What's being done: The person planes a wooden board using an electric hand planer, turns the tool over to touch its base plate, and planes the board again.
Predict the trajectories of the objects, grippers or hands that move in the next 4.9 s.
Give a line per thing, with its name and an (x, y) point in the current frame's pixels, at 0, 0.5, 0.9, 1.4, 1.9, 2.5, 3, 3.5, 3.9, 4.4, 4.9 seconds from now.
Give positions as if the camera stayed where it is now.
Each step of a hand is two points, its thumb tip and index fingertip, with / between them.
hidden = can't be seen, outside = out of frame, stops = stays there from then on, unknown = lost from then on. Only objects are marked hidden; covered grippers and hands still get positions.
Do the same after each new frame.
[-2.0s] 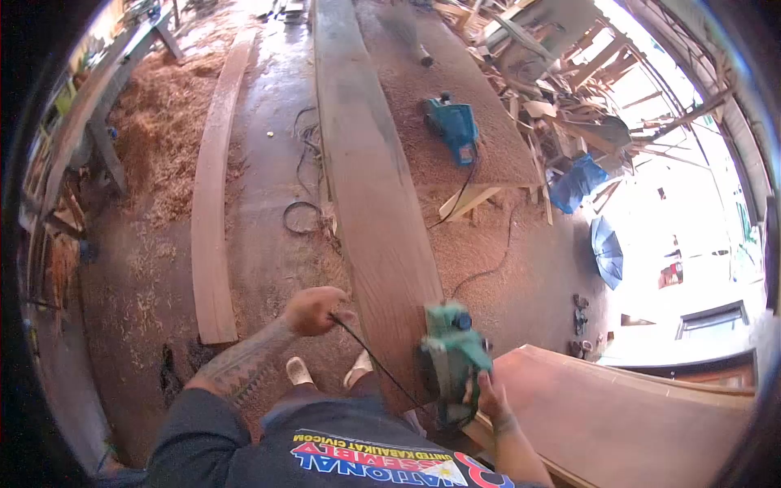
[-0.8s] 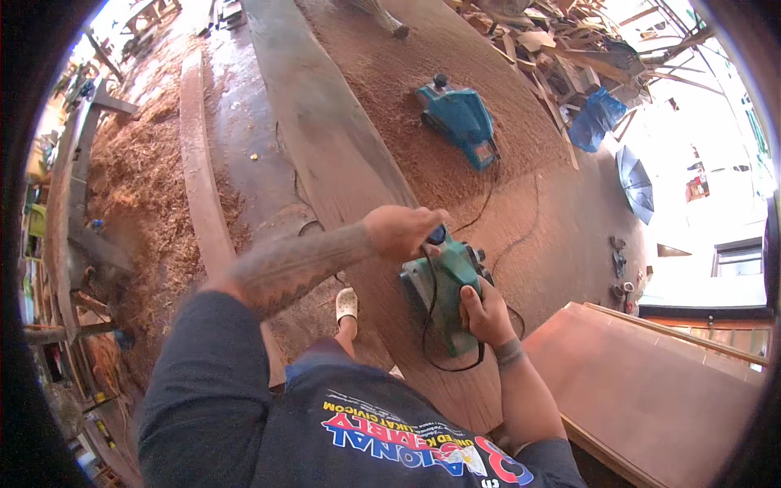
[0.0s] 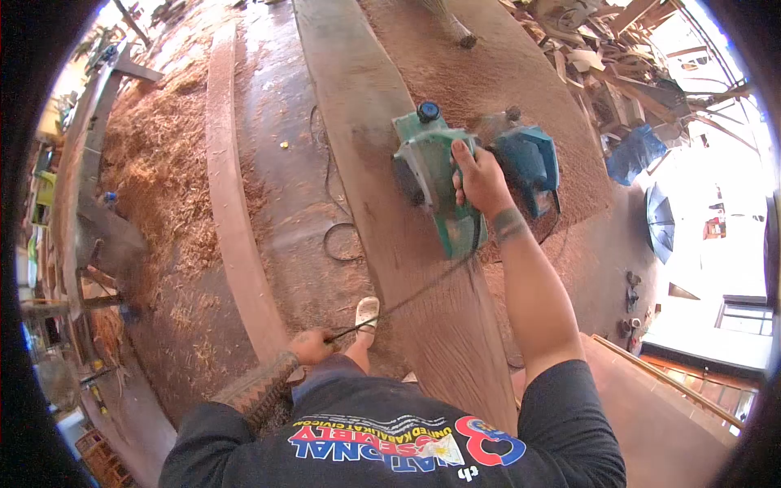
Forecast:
green electric hand planer: (439, 177) (396, 92) (468, 279) (513, 470) (514, 450) (493, 395) (471, 335) (445, 265) (411, 182) (422, 204) (494, 455)
black power cord: (397, 305) (370, 242) (376, 313) (458, 474) (460, 475) (446, 459) (439, 444) (448, 420) (432, 365) (413, 381) outside
left hand: (333, 346)/(330, 338) (319, 366)/(315, 370) (276, 346)/(278, 346) (446, 442)/(431, 437) (441, 453)/(419, 447) (397, 428)/(380, 424) (382, 418)/(367, 414) (369, 413)/(357, 410) (340, 391)/(332, 391) (349, 408)/(332, 408) (467, 478)/(447, 467)
right hand: (455, 139)/(453, 165) (398, 44)/(400, 73) (483, 265)/(478, 277) outside/(519, 481) (523, 470)/(519, 459) (511, 394)/(504, 394) (489, 323)/(485, 325) (456, 229)/(457, 251) (416, 130)/(423, 168) (432, 153)/(428, 183) (505, 478)/(503, 465)

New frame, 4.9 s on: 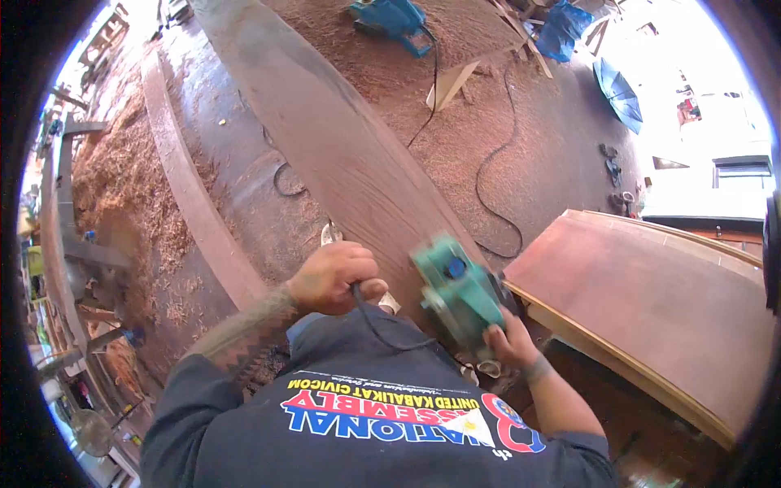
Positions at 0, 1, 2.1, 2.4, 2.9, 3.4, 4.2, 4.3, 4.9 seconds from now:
green electric hand planer: (461, 299) (395, 213) (251, 55) (244, 40) (367, 212) (457, 321) (254, 74) (244, 61) (256, 57)
black power cord: (390, 345) (378, 333) (296, 175) (269, 162) (355, 356) (369, 364) (307, 193) (294, 171) (242, 142)
left hand: (386, 291)/(356, 281) (344, 287)/(322, 286) (241, 231)/(236, 248) (229, 215)/(226, 234) (317, 290)/(304, 293) (355, 330)/(329, 325) (253, 242)/(246, 254) (244, 232)/(236, 246) (204, 198)/(204, 219)
right hand: (487, 327)/(485, 318) (413, 211)/(419, 222) (236, 22)/(250, 38) (228, 11)/(237, 26) (388, 203)/(390, 215) (486, 348)/(483, 337) (241, 43)/(256, 61) (231, 30)/(245, 48) (245, 36)/(256, 43)

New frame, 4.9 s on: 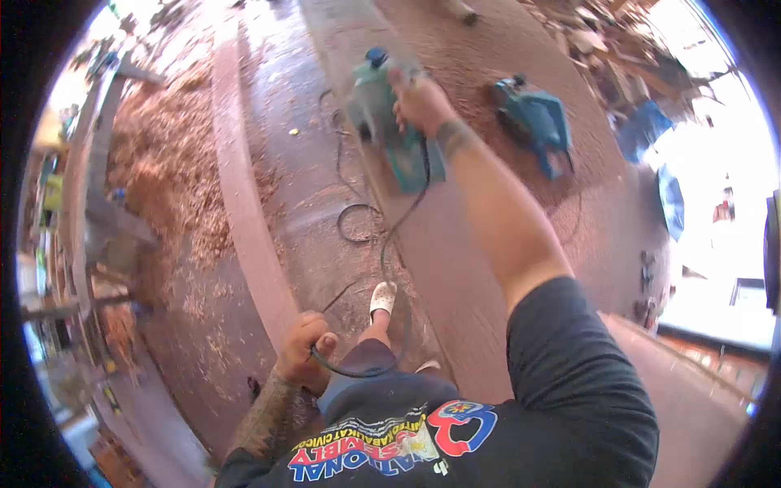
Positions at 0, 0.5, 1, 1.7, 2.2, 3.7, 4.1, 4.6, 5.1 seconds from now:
green electric hand planer: (390, 116) (542, 408) (557, 428) (509, 220) (477, 163) (512, 232) (460, 135) (401, 48) (516, 283)
black power cord: (386, 268) (509, 454) (510, 452) (483, 388) (478, 349) (506, 405) (477, 320) (384, 197) (489, 359)
left hand: (335, 335)/(323, 346) (508, 413)/(487, 405) (508, 418)/(503, 410) (444, 339)/(434, 335) (421, 339)/(410, 338) (461, 378)/(450, 374) (411, 352)/(403, 350) (363, 340)/(361, 343) (416, 364)/(402, 355)
right hand: (386, 84)/(392, 94) (556, 429)/(549, 422) (572, 452)/(561, 443) (524, 185)/(509, 196) (485, 114)/(477, 143) (532, 198)/(520, 221) (471, 80)/(470, 115) (401, 5)/(393, 17) (542, 272)/(536, 284)

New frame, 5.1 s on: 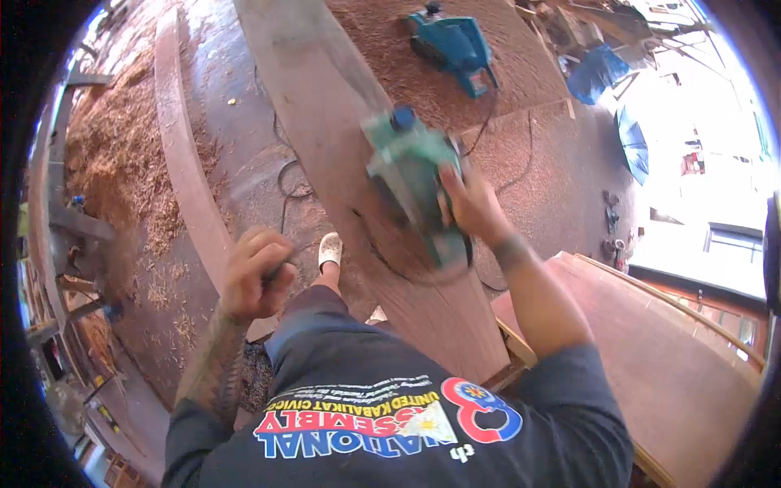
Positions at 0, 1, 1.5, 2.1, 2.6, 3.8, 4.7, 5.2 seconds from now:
green electric hand planer: (417, 183) (463, 277) (358, 101) (302, 8) (315, 28) (450, 319) (283, 28) (371, 131)
black power cord: (388, 266) (455, 392) (385, 260) (357, 118) (338, 123) (443, 428) (304, 172) (282, 232)
left hand: (301, 274)/(288, 266) (396, 368)/(378, 360) (312, 193)/(313, 186) (286, 81)/(285, 72) (278, 96)/(277, 87) (430, 400)/(431, 392) (256, 253)/(260, 244) (231, 222)/(231, 213)
right hand: (443, 164)/(445, 185) (489, 280)/(478, 285) (370, 59)/(379, 94) outside outside/(317, 2) (470, 328)/(467, 325) outside/(285, 7) (396, 119)/(398, 132)

